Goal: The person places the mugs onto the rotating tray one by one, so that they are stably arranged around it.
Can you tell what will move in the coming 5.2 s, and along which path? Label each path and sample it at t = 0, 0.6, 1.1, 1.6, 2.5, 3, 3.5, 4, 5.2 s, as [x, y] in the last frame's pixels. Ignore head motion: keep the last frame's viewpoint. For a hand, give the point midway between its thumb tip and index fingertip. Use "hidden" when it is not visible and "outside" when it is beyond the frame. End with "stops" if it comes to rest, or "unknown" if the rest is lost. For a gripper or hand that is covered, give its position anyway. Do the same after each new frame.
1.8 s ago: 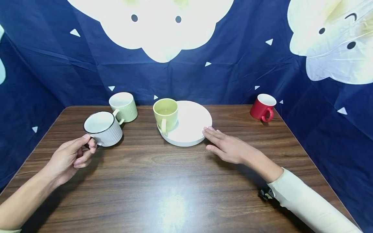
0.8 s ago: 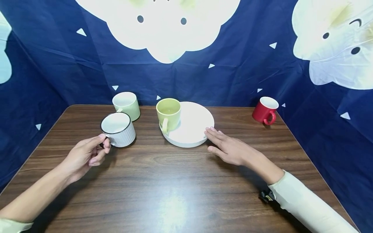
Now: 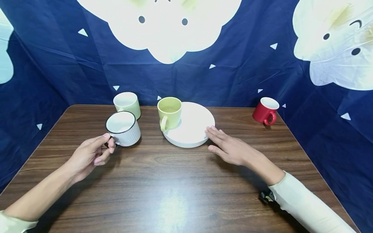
white ribbed mug with black rim: [124, 128] [126, 130] [130, 130] [136, 129] [141, 128] [146, 127] [151, 127] [157, 125] [167, 123]
left hand: [104, 143] [106, 145] [110, 145] [114, 144] [120, 142] [124, 142] [130, 141] [136, 139] [149, 134]

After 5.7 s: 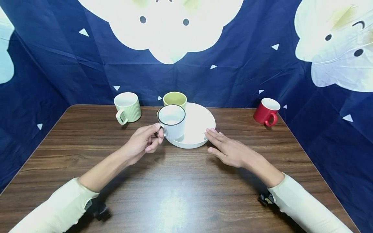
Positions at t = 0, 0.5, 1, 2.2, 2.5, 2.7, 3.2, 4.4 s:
white ribbed mug with black rim: [172, 122] [176, 120] [180, 124] [181, 124] [181, 124] [180, 124] [179, 124] [177, 123]
left hand: [155, 132] [161, 129] [165, 131] [162, 127] [159, 121] [157, 119] [155, 115] [161, 126]

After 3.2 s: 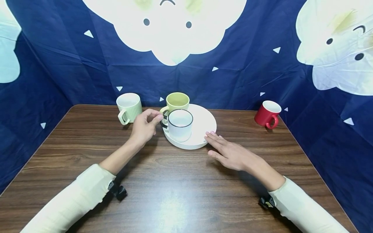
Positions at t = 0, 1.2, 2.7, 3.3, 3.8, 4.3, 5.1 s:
left hand: [157, 116] [163, 126] [188, 150] [188, 159] unknown

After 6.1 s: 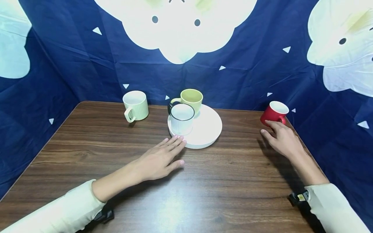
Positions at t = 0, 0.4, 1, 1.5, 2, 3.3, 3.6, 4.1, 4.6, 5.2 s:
red mug: [275, 114] [275, 114] [275, 114] [275, 114] [276, 114] [275, 114] [275, 114] [273, 115] [271, 114] [266, 113]
right hand: [260, 126] [270, 121] [281, 120] [278, 122] [276, 121] [271, 117] [272, 118] [275, 120] [266, 120] [259, 120]

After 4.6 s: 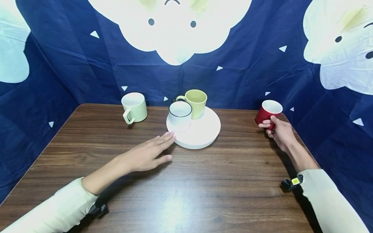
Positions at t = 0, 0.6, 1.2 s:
red mug: [269, 113] [263, 112] [256, 114]
right hand: [264, 119] [257, 119] [251, 121]

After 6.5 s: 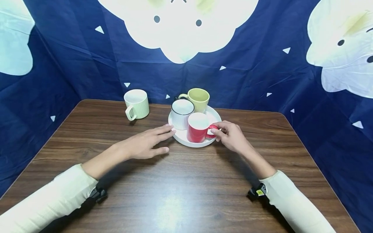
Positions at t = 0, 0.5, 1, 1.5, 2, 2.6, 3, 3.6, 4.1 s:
left hand: [166, 141] [164, 141] [164, 142] [162, 140] [155, 136] [144, 125] [130, 114] [125, 111] [126, 111]
right hand: [206, 130] [206, 129] [203, 129] [210, 124] [218, 125] [217, 129] [216, 130] [216, 133] [215, 135]

